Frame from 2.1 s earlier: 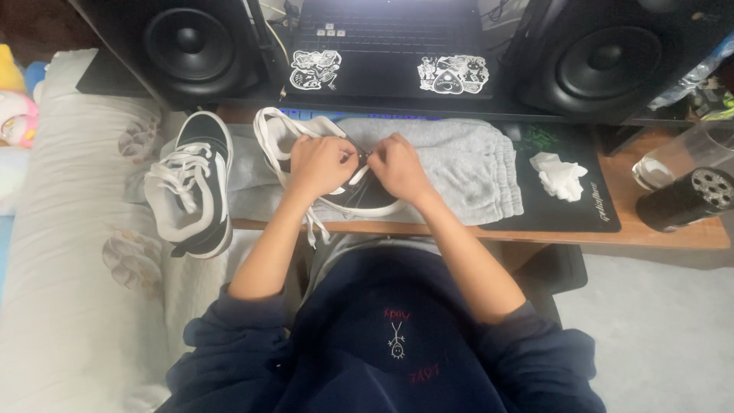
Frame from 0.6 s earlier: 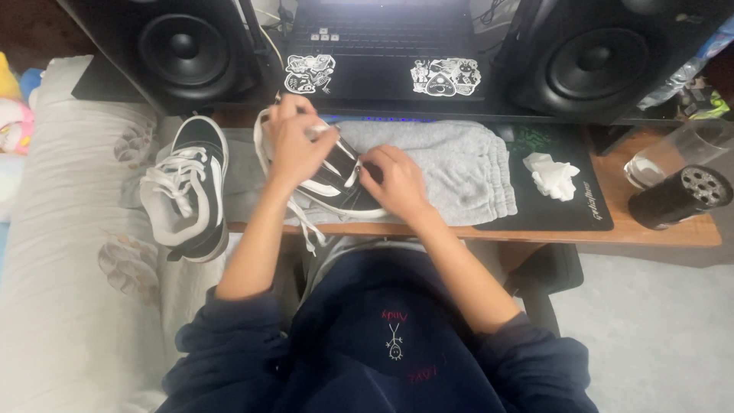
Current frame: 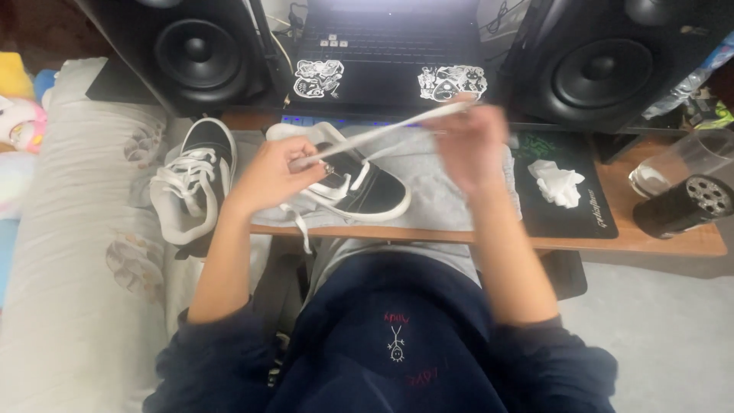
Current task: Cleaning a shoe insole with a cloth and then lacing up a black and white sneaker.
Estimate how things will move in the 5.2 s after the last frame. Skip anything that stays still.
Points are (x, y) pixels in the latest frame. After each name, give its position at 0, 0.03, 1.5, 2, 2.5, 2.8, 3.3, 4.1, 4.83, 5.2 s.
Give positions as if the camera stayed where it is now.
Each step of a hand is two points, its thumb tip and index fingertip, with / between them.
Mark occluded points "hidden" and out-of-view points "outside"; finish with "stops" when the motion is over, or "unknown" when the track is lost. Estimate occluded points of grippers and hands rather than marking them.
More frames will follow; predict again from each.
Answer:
white shoelace: (376, 133) (378, 138) (375, 188) (433, 171) (451, 195) (444, 186) (434, 198) (427, 201) (430, 215) (418, 201)
left hand: (325, 170)/(317, 164) (327, 176)/(317, 166) (350, 184)/(353, 179) (357, 184)/(359, 180) (410, 207)/(413, 210) (436, 197)/(447, 194) (413, 222)/(420, 215) (387, 217)/(392, 212) (388, 220)/(390, 220) (364, 211)/(370, 210)
right hand: (467, 109)/(468, 121) (484, 109)/(483, 119) (367, 196)/(372, 192) (484, 159)/(477, 178) (498, 188)/(504, 187) (480, 185)/(488, 183) (454, 184)/(442, 179) (464, 184)/(453, 176) (493, 198)/(488, 199) (482, 205)/(491, 176)

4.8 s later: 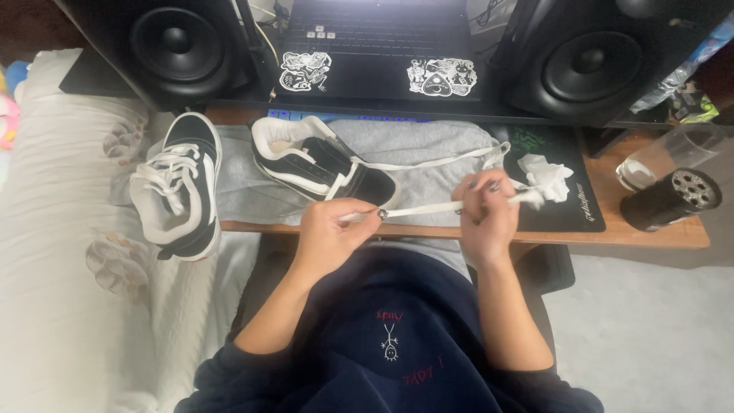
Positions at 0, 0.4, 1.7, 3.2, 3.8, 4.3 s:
white shoelace: (420, 209) (407, 195) (381, 197) (369, 206) (398, 212) (392, 214)
left hand: (377, 215)/(379, 215) (352, 205)/(358, 204) (340, 203)/(343, 201) (343, 208)/(344, 204) (383, 228)/(383, 226) (389, 234)/(387, 226)
right hand: (483, 191)/(478, 192) (472, 198)/(481, 168) (410, 200)/(405, 188) (445, 192)/(446, 180) (406, 200)/(397, 195) (407, 205)/(393, 217)

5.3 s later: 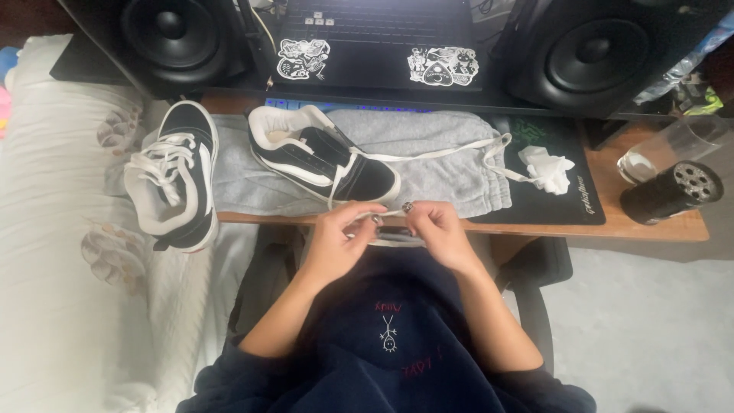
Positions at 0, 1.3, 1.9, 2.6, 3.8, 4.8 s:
white shoelace: (391, 213) (371, 215) (369, 190) (360, 191) (354, 175) (349, 171)
left hand: (374, 222)/(385, 209) (368, 205)/(353, 234) (343, 146)/(348, 138) (346, 149)/(343, 145) (335, 144)/(336, 135) (334, 145)/(328, 147)
right hand: (406, 212)/(412, 236) (375, 219)/(368, 202) (373, 106)/(373, 104) (364, 124)/(365, 123) (348, 135)/(346, 134) (350, 137)/(347, 132)

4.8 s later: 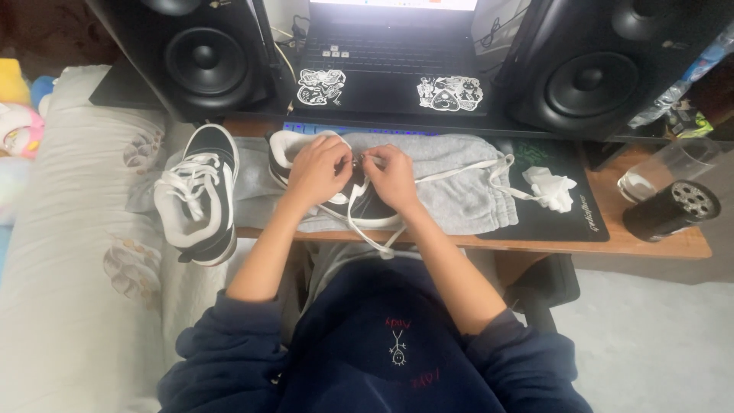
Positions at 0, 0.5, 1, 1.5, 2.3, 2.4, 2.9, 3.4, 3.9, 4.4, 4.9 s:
white shoelace: (365, 189) (371, 172) (372, 173) (372, 169) (385, 172) (390, 171) (398, 165) (400, 164) (404, 151) (391, 156) (387, 162)
left hand: (351, 164)/(346, 166) (339, 165)/(332, 168) (357, 167)/(349, 164) (342, 163)/(339, 166) (351, 162)/(345, 160) (351, 163)/(346, 162) (342, 166)/(338, 165) (339, 167)/(337, 161) (345, 161)/(343, 161) (322, 145)/(320, 151) (304, 135)/(304, 142)
right hand: (366, 157)/(363, 153) (383, 157)/(386, 155) (379, 160)/(379, 155) (384, 168)/(388, 165) (400, 161)/(399, 166) (412, 159)/(412, 166) (419, 156)/(415, 153) (430, 150)/(427, 139) (425, 152)/(436, 121) (419, 150)/(431, 120) (405, 153)/(416, 130)

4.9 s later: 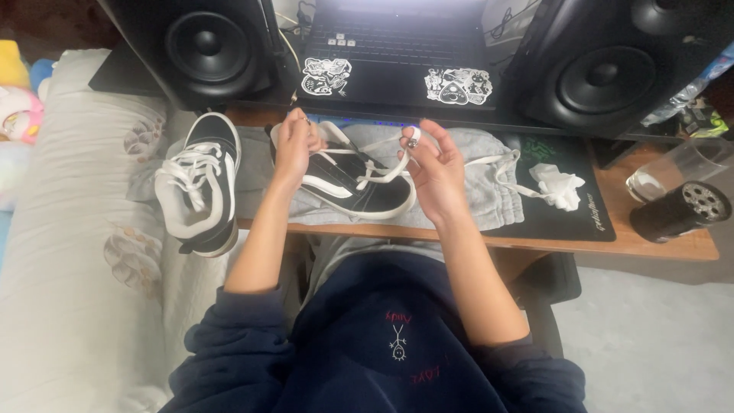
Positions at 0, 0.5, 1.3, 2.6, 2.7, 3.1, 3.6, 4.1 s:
white shoelace: (392, 155) (396, 157) (393, 158) (364, 162) stops
left hand: (307, 125)/(307, 132) (351, 150)/(345, 153) (347, 155)/(351, 151) (312, 147)/(297, 156) (317, 145)/(307, 158) (347, 153)/(343, 154) (353, 153)/(355, 151) (338, 152)/(350, 149)
right hand: (411, 146)/(422, 123) (420, 150)/(424, 134) (423, 153)/(421, 133) (383, 147)/(388, 135) (380, 148)/(385, 137) (380, 148)/(385, 138) (382, 150)/(385, 141) (374, 153)/(376, 137)

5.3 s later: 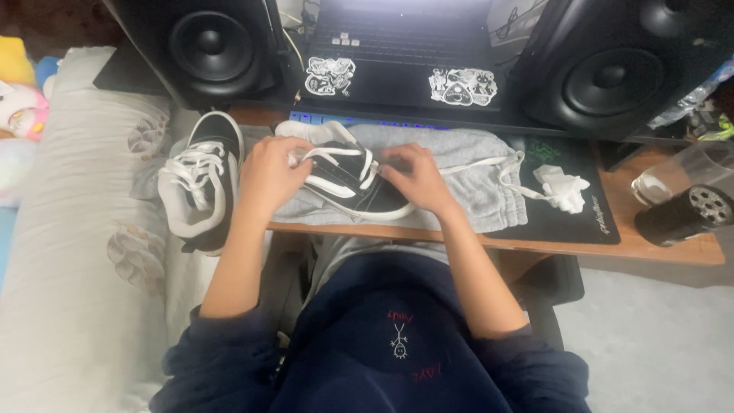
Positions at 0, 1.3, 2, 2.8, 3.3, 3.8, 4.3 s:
white shoelace: (343, 154) (451, 188) (486, 198) (489, 204) (402, 199) (408, 194) (414, 201)
left hand: (310, 164)/(311, 150) (404, 186)/(404, 186) (352, 155)/(359, 161) (342, 180)/(343, 170) (356, 187)/(352, 178) (346, 184)/(346, 175) (339, 181)/(346, 175)
right hand: (381, 169)/(381, 154) (521, 200)/(515, 228) outside/(699, 280) (716, 156)/(694, 146) (383, 172)/(372, 166) (354, 190)/(349, 179) (351, 194)/(352, 186)

